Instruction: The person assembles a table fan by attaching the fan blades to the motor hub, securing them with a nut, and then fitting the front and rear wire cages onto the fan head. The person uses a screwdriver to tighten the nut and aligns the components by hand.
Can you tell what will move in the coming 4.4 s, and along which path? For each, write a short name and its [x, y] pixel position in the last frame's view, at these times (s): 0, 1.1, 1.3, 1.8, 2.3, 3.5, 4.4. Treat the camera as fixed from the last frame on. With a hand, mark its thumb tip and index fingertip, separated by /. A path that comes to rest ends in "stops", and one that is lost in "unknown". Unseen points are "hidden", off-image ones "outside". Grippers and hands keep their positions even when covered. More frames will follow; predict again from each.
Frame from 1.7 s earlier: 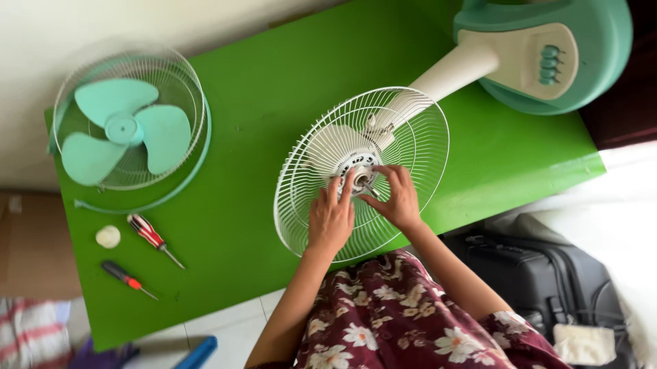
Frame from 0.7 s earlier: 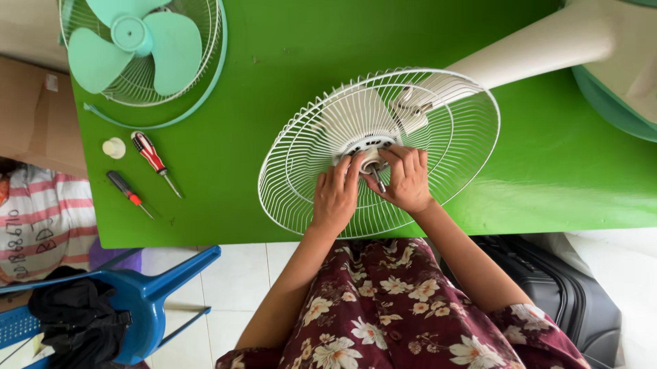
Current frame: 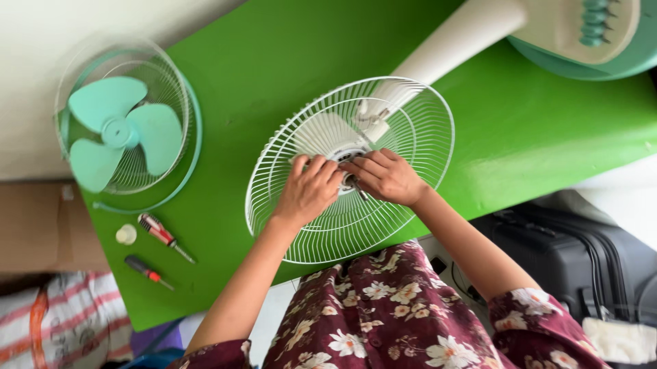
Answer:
white plastic lock nut: [349, 178] [352, 183] [350, 183] [348, 184] [350, 183] [352, 176] [332, 178]
white rear wire fan cage: [350, 169] [350, 169] [350, 169] [350, 169] [350, 169] [350, 169] [336, 169]
left hand: [336, 187]/[335, 177] [341, 194]/[336, 179] [345, 196]/[335, 188] [341, 194]/[343, 173] [361, 191]/[343, 192] [342, 200]/[340, 182] [339, 186]/[328, 172]
right hand: [361, 182]/[344, 163] [349, 194]/[353, 169] [354, 193]/[345, 172] [366, 193]/[355, 169] [364, 191]/[342, 179] [370, 187]/[354, 171] [424, 148]/[414, 142]

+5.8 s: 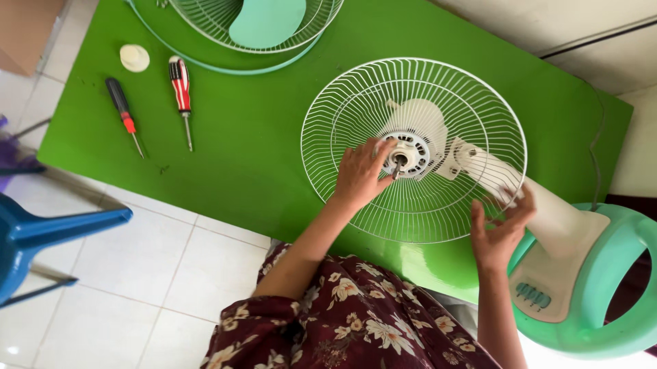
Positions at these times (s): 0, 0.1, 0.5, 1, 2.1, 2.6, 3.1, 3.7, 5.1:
white plastic lock nut: [402, 158] [405, 162] [411, 164] [411, 164] [409, 167] [412, 164] [416, 161] [426, 166] [426, 162]
white rear wire fan cage: [412, 151] [414, 154] [422, 158] [419, 160] [413, 166] [416, 154] stops
left hand: [401, 177]/[391, 147] [392, 171]/[406, 147] [420, 178]/[396, 158] [392, 160]/[419, 153] [394, 160]/[413, 156] [402, 176]/[398, 162] [394, 163]/[407, 153] [406, 166]/[436, 153] [392, 166]/[430, 149]
right hand: [472, 200]/[522, 184] [472, 196]/[530, 180] [487, 198]/[536, 186] [479, 199]/[527, 187] [465, 202]/[531, 199] [397, 183]/[434, 160] [422, 176]/[428, 155] [412, 173]/[444, 161] [412, 168]/[450, 158]

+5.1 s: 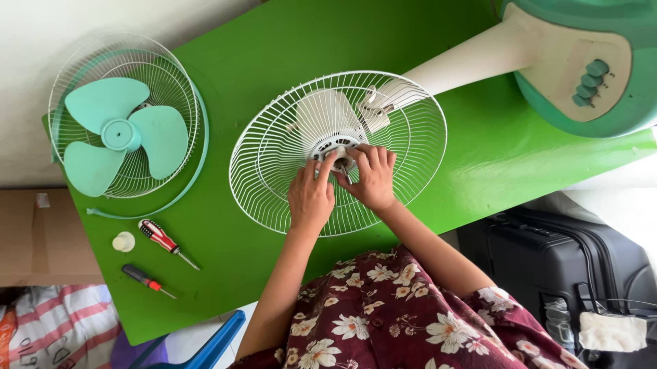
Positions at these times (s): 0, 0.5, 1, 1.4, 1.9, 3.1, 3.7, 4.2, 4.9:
white plastic lock nut: [341, 161] [344, 162] [344, 163] [347, 161] [347, 158] [331, 172] [329, 171] [334, 170] [338, 169]
white rear wire fan cage: [338, 153] [338, 153] [338, 153] [338, 153] [338, 153] [331, 164] [329, 166] [335, 163] [341, 159]
left hand: [325, 184]/[332, 153] [316, 191]/[324, 160] [327, 178]/[341, 149] [326, 181]/[335, 151] [329, 184]/[333, 157] [340, 179]/[319, 183] [332, 192]/[327, 168] [350, 180]/[323, 179] [351, 173]/[326, 174]
right hand: [339, 172]/[349, 146] [345, 179]/[360, 144] [342, 174]/[363, 149] [342, 174]/[356, 148] [365, 170]/[368, 142] [413, 133]/[418, 119] [409, 118]/[404, 107] [411, 114]/[407, 102] [417, 109]/[410, 99]

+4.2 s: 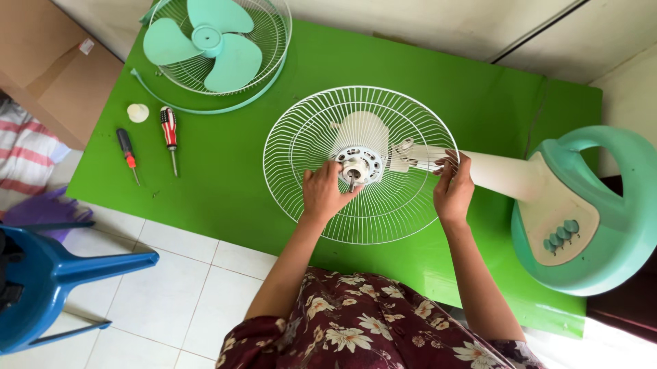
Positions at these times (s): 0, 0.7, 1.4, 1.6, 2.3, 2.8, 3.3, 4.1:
white plastic lock nut: [353, 170] [357, 171] [364, 172] [360, 174] [362, 175] [369, 174] [372, 154] [382, 157]
white rear wire fan cage: [360, 164] [365, 164] [367, 163] [365, 165] [374, 164] [383, 168] [379, 157] [373, 163]
white and teal table fan body: [491, 172] [491, 172] [491, 172] [491, 172] [491, 172] [491, 172] [491, 155] [507, 160]
left hand: [360, 187]/[340, 171] [365, 182]/[345, 169] [359, 183]/[354, 163] [370, 190]/[353, 193] [376, 183]/[352, 169] [365, 190]/[375, 166] [370, 166]/[381, 158] [379, 170]/[380, 150]
right hand: [448, 164]/[451, 152] [454, 163]/[455, 152] [442, 168]/[467, 150] [441, 170]/[465, 152] [454, 170]/[462, 159] [453, 179]/[449, 181] [462, 171]/[450, 177] [470, 157]/[462, 161]

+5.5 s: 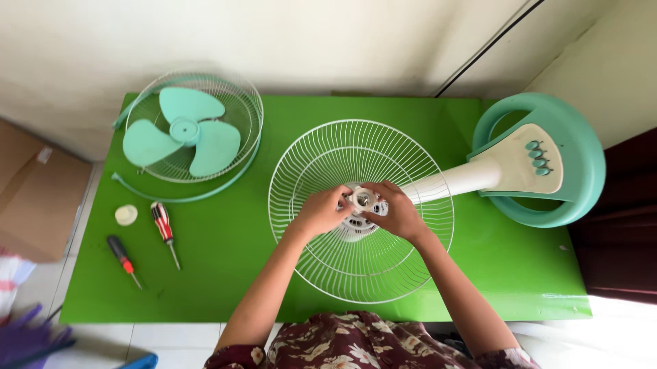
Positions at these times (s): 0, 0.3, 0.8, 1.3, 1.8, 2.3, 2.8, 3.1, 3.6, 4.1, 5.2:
white plastic lock nut: [362, 200] [362, 197] [336, 201] [318, 193] [309, 170] [297, 153] [315, 162] [317, 161] [312, 184] [269, 237] [104, 284]
left hand: [353, 210]/[350, 195] [352, 204]/[352, 192] [324, 206]/[325, 195] [310, 188]/[312, 186] [288, 187]/[291, 184] [290, 184]/[295, 183] [297, 202]/[302, 200] [300, 199]/[303, 196] [284, 194]/[291, 185] [260, 242]/[268, 234] [90, 299]/[97, 285]
right hand: [364, 218]/[363, 187] [357, 216]/[364, 182] [328, 219]/[344, 189] [307, 211]/[314, 181] [299, 184]/[312, 156] [292, 168]/[306, 141] [314, 177]/[327, 150] [314, 176]/[327, 149] [308, 200]/[312, 169] [267, 256]/[265, 225] [125, 283]/[134, 269]

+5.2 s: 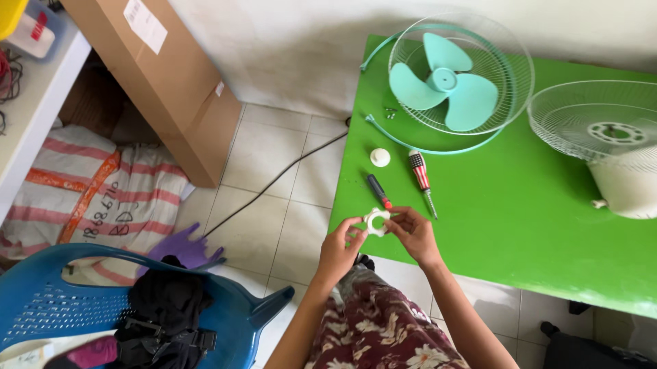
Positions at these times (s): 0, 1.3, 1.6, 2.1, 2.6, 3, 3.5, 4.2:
white plastic lock nut: [378, 222] [352, 152] [365, 124] stops
white rear wire fan cage: [615, 132] [615, 132] [615, 132] [615, 132] [615, 132] [615, 132] [615, 132] [574, 140]
white and teal table fan body: [634, 184] [634, 184] [634, 184] [634, 184] [634, 184] [634, 184] [634, 184] outside
left hand: [366, 234]/[360, 221] [347, 179]/[351, 154] [388, 207]/[395, 190] [475, 261]/[482, 244] [559, 195]/[543, 164] [597, 185]/[599, 160] [645, 189]/[638, 169] [600, 217]/[547, 194]
right hand: [387, 225]/[388, 212] [366, 182]/[378, 172] [403, 214]/[412, 204] [513, 303]/[518, 294] [600, 289]/[604, 280] [635, 241]/[645, 228] [637, 179]/[636, 152] [616, 195]/[621, 173]

